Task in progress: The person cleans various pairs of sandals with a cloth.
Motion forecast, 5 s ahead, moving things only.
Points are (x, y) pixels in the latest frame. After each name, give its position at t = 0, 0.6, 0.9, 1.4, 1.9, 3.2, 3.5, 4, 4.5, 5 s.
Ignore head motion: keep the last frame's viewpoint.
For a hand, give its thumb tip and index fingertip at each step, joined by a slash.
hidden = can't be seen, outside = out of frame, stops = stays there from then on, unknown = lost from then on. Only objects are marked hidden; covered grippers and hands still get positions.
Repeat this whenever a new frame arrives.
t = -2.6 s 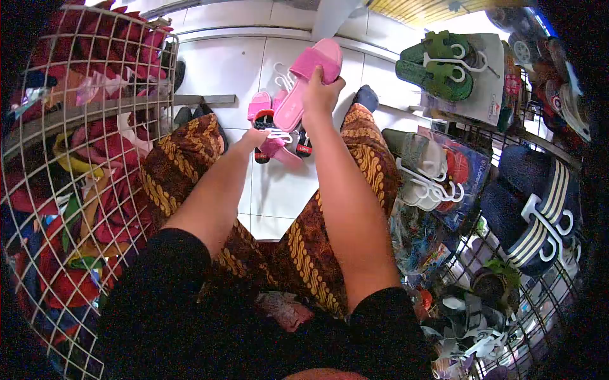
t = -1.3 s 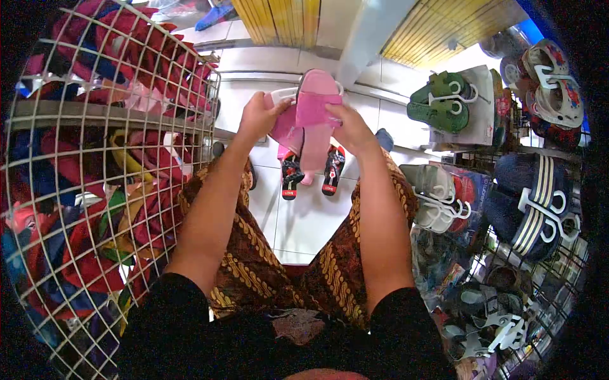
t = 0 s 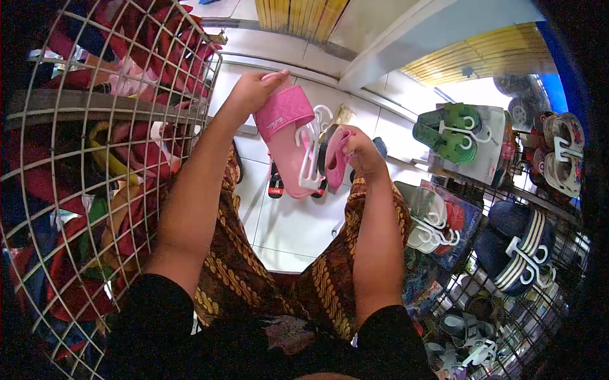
pink slide sandal: (287, 139) (288, 158) (291, 165) (293, 133) (298, 147) (321, 168) (419, 270) (394, 326) (380, 324) (392, 307)
pink slide sandal: (336, 157) (330, 149) (336, 143) (349, 111) (337, 122) (344, 158) (418, 158) (420, 259) (392, 272) (411, 275)
white plastic sandal hanger: (310, 148) (316, 135) (326, 111) (324, 100) (328, 118) (355, 151) (436, 234) (425, 309) (394, 315) (408, 303)
left hand: (288, 73)/(282, 88) (308, 97)/(299, 110) (316, 121)/(307, 120) (304, 97)/(302, 88) (313, 114)/(303, 106) (329, 143)/(325, 128) (319, 105)/(330, 96) (304, 146)/(297, 137) (302, 169)/(292, 158) (299, 164)/(289, 158)
right hand: (345, 152)/(330, 148) (338, 138)/(328, 129) (347, 129)/(340, 123) (380, 102)/(366, 91) (365, 104)/(352, 97) (363, 130)/(365, 118) (446, 218)/(448, 206) (442, 307)/(443, 301) (402, 309)/(401, 304) (421, 303)/(420, 299)

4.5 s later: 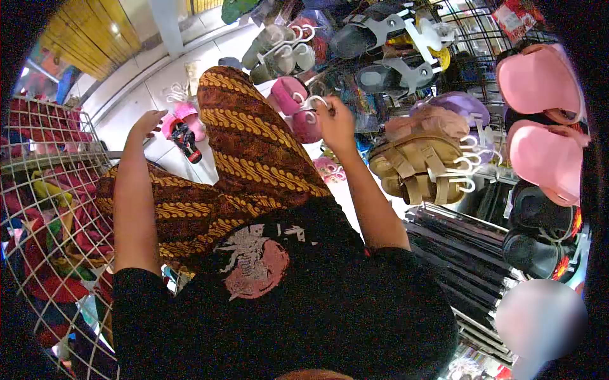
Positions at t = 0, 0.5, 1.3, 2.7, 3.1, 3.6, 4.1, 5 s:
pink slide sandal: (307, 125) (326, 119) (336, 118) stops
pink slide sandal: (288, 95) (325, 91) stops
white plastic sandal hanger: (307, 105) (336, 103) (341, 101) stops
black and red sandal: (187, 142) (187, 142) (187, 142) (181, 138) (183, 136) (183, 136) (185, 134) (142, 108)
white plastic sandal hanger: hidden hidden hidden (179, 101) (179, 101) (184, 107) (179, 95) (172, 46)
pink slide sandal: (171, 126) (171, 126) (171, 126) (171, 126) (171, 128) (171, 126) (179, 140) (179, 140)
left hand: (168, 110)/(164, 115) (163, 109)/(161, 116) (162, 105)/(158, 110) (169, 132)/(165, 135) (174, 125)/(168, 129) (172, 121)/(160, 129) (183, 128)/(177, 133) (109, 92)/(126, 83)
right hand: (320, 102)/(321, 103) (353, 96)/(353, 97) (258, 153)/(258, 108) (174, 110)/(176, 108) (174, 104)/(176, 91) (181, 111)/(186, 106) (174, 96)/(179, 91) (169, 55)/(172, 52)

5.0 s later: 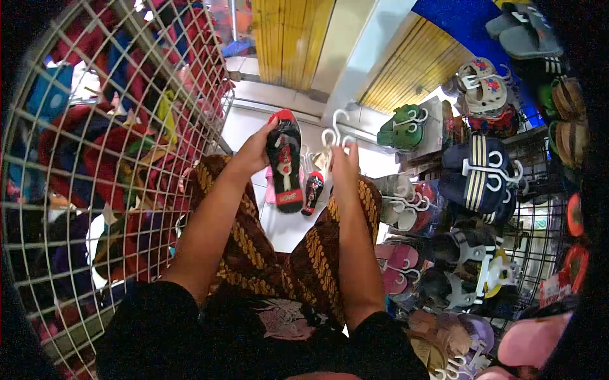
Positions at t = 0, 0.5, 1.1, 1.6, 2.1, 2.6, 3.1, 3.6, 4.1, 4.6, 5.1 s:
black and red sandal: (285, 161) (275, 203) (283, 204) (287, 216) (307, 190) (293, 168) (272, 151) (282, 140) (285, 138) (289, 165) (288, 151)
black and red sandal: (312, 193) (312, 193) (312, 193) (312, 193) (312, 193) (312, 193) (311, 195) (312, 203) (327, 140) (307, 132) (300, 139)
white plastic sandal hanger: (338, 135) (304, 170) (305, 170) (310, 159) (303, 158) (289, 140) (266, 138) (276, 136) (287, 133) (295, 147) (288, 142)
left hand: (274, 119)/(289, 127) (263, 156)/(274, 158) (267, 159)/(278, 155) (290, 179)/(291, 175) (306, 173)/(308, 156) (290, 144)/(290, 146) (270, 131)/(266, 142) (281, 127)/(279, 134) (288, 127)/(286, 129) (294, 149)/(293, 152) (289, 143)/(288, 144)
right hand: (334, 146)/(337, 145) (298, 188)/(309, 186) (300, 189)/(310, 185) (314, 178)/(317, 175) (312, 172)/(313, 166) (318, 160)/(320, 151) (309, 175)/(313, 172) (313, 189)/(314, 190) (327, 134)/(331, 131) (308, 133)/(306, 127) (305, 135)/(298, 130)

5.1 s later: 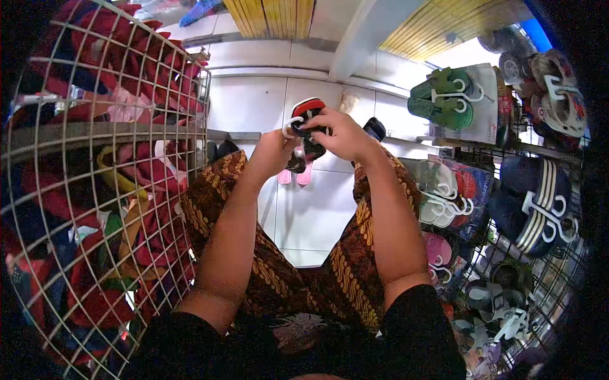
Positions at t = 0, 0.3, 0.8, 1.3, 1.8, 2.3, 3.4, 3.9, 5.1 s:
black and red sandal: (298, 160) (309, 144) (303, 117) (299, 100) (308, 105) (329, 148) (409, 298) (413, 276) hidden
black and red sandal: (310, 123) (322, 105) (316, 87) (310, 71) (327, 97) (365, 178) (426, 285) (429, 264) hidden
white plastic sandal hanger: (295, 131) (301, 116) (303, 96) (293, 79) (306, 94) (341, 129) (431, 293) (429, 275) hidden
left hand: (297, 142)/(296, 143) (303, 122)/(302, 115) (304, 102)/(300, 100) (293, 85)/(294, 85) (299, 98)/(297, 96) (316, 123)/(305, 103) (417, 293)/(414, 292) (414, 232)/(417, 231) (300, 116)/(292, 118)
right hand: (318, 134)/(307, 127) (327, 116)/(313, 106) (319, 102)/(302, 89) (312, 98)/(298, 81) (320, 92)/(319, 78) (343, 128)/(348, 126) (443, 297)/(438, 292) (437, 280)/(434, 279) (330, 116)/(334, 116)

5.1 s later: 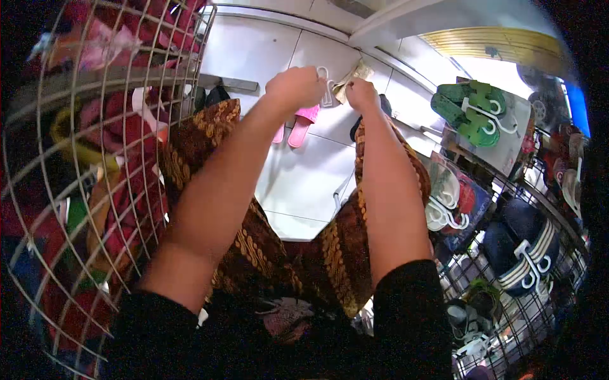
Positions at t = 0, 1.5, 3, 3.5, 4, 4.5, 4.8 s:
pink slide sandal: (278, 133) (278, 133) (301, 75) (316, 92) (328, 76) (318, 92) (304, 116)
pink slide sandal: (303, 123) (304, 108) (398, 106) (381, 110) (395, 111) (407, 103) (387, 102)
white plastic sandal hanger: (325, 87) (303, 112) (400, 101) (384, 93) (404, 86) (388, 95) (382, 107)
left hand: (322, 81)/(309, 79) (338, 124)/(326, 113) (334, 46)/(330, 56) (355, 75)/(348, 83) (346, 86)/(323, 67) (344, 98)/(342, 65) (354, 113)/(327, 90)
right hand: (346, 85)/(350, 85) (291, 111)/(288, 103) (375, 59)/(369, 69) (385, 56)/(378, 59) (386, 60)/(383, 52) (361, 91)/(346, 84) (403, 72)/(397, 71)

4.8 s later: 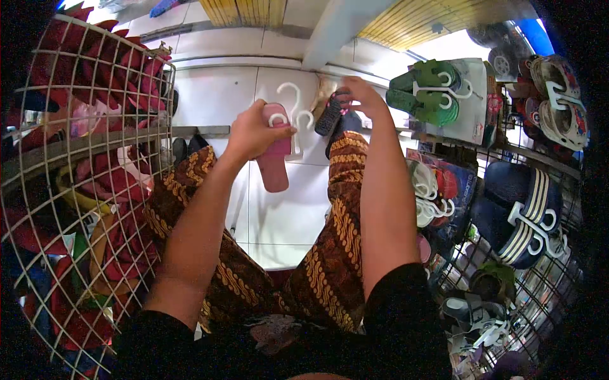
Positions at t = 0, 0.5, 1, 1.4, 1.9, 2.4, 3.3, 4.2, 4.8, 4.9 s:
pink slide sandal: (273, 147) (268, 153) (276, 136) (288, 132) (279, 128) (262, 119) (260, 114) (362, 244) (372, 251) (369, 250)
pink slide sandal: (331, 113) (334, 111) (331, 109) (318, 76) (295, 79) (291, 91) (330, 179) (381, 274) (400, 272) (397, 270)
white plastic sandal hanger: (292, 119) (270, 97) (267, 79) (278, 88) (268, 91) (245, 80) (318, 137) (394, 295) (400, 284) (398, 282)
left hand: (294, 132)/(268, 119) (276, 99)/(251, 101) (270, 82)/(246, 82) (273, 84)/(251, 84) (262, 83)/(249, 86) (232, 73)/(223, 85) (314, 142)/(289, 132) (388, 266)/(402, 252) (393, 250)/(384, 235) (394, 252)/(386, 237)
right hand: (342, 80)/(339, 81) (317, 105)/(341, 101) (327, 102)/(327, 107) (338, 59)/(309, 72) (302, 79)/(297, 69) (295, 85)/(286, 90) (341, 150)/(346, 139) (393, 294)/(389, 292) (423, 287)/(422, 283) (420, 284)/(421, 282)

